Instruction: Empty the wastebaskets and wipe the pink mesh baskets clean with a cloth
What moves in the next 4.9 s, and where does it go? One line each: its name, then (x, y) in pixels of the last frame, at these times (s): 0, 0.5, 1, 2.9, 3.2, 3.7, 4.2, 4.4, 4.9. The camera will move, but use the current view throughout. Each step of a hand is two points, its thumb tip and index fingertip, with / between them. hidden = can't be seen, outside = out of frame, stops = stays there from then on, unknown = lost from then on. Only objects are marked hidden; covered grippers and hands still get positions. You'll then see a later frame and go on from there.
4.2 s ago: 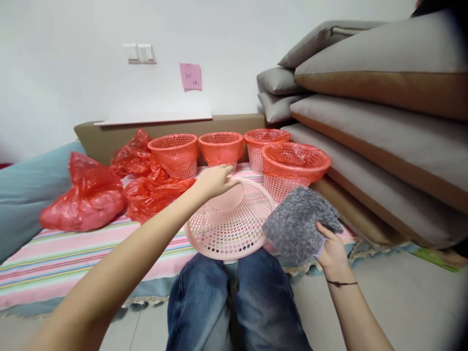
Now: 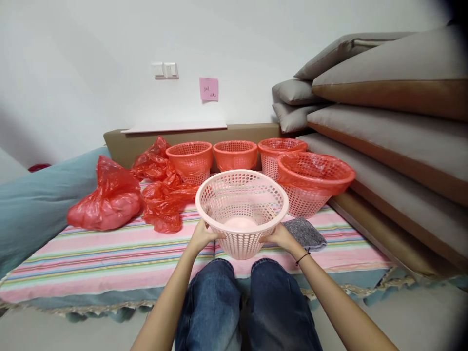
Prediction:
pink mesh wastebasket: (241, 213) (242, 213) (242, 213) (235, 220) stops
left hand: (228, 235)/(218, 206) (226, 235)/(218, 210) (226, 233)/(217, 212) (222, 217)/(209, 207) (220, 219)/(209, 209) (221, 221)/(211, 212) stops
right hand: (257, 240)/(258, 216) (256, 235)/(263, 212) (256, 234)/(261, 213) (251, 218)/(264, 199) (250, 221)/(268, 205) (254, 224)/(265, 209) (252, 225)/(269, 208) (251, 223)/(266, 207) (251, 224)/(265, 208)

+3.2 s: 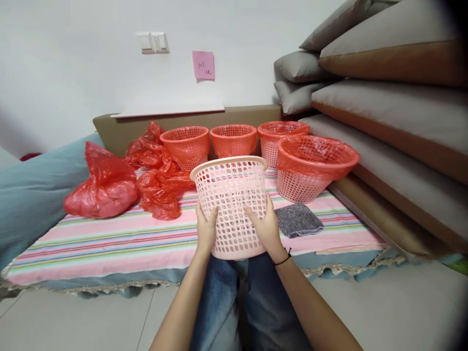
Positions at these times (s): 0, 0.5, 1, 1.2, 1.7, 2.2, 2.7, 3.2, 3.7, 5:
pink mesh wastebasket: (232, 207) (233, 207) (234, 206) (233, 206) (233, 206) (233, 207) (236, 209) (231, 190) (229, 195) (234, 193)
left hand: (215, 205)/(204, 196) (217, 207)/(206, 199) (214, 207)/(208, 196) (215, 206)/(207, 197) (213, 207)/(207, 199) (215, 207)/(206, 200) (215, 209)/(208, 199) (209, 211)/(199, 197) (189, 194)/(182, 187) (155, 208)/(161, 207)
right hand: (246, 207)/(265, 191) (250, 210)/(261, 195) (248, 211)/(266, 194) (247, 209)/(263, 193) (247, 210)/(262, 194) (250, 208)/(262, 194) (252, 212)/(265, 197) (244, 217)/(268, 190) (270, 196)/(280, 178) (252, 192)/(254, 206)

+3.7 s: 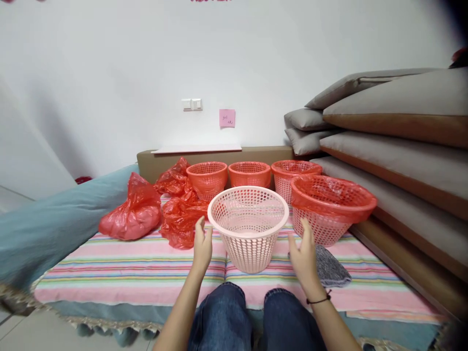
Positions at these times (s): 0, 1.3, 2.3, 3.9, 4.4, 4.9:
empty red plastic bag: (180, 226) (180, 229) (208, 309) (236, 322) stops
left hand: (212, 223)/(206, 215) (178, 233)/(183, 232) (175, 258)/(173, 238) (206, 280)/(213, 275) (206, 282)/(212, 277) (204, 292)/(210, 276)
right hand: (289, 232)/(298, 215) (270, 226)/(273, 241) (235, 281)/(240, 254) unknown

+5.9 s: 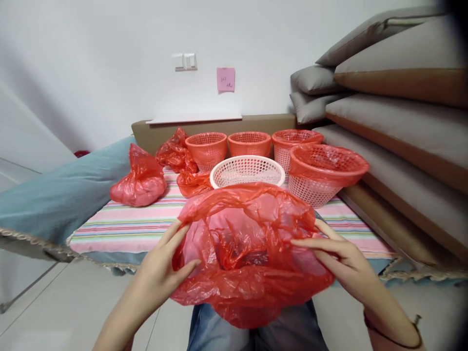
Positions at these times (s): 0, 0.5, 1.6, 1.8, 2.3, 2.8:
empty red plastic bag: (247, 252) (252, 159) (247, 165) (245, 170) (247, 186) (247, 185)
left hand: (193, 255)/(193, 224) (213, 180)/(189, 132) (222, 190)/(214, 154) (224, 192)/(218, 155) (217, 207)/(209, 173) (220, 204)/(208, 173)
right hand: (308, 246)/(293, 244) (312, 168)/(321, 117) (291, 161)/(288, 131) (261, 152)/(251, 149) (279, 196)/(266, 179) (281, 196)/(280, 167)

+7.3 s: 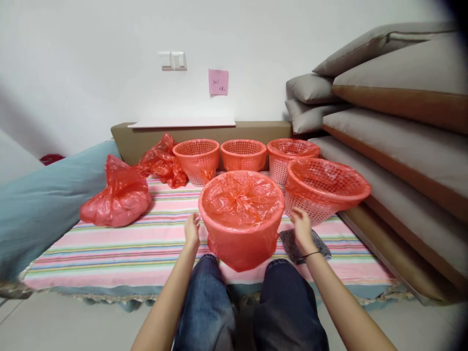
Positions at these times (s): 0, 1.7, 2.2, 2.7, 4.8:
left hand: (196, 211)/(201, 212) (169, 235)/(171, 226) (162, 242)/(164, 236) (190, 233)/(194, 223) (186, 198)/(190, 193)

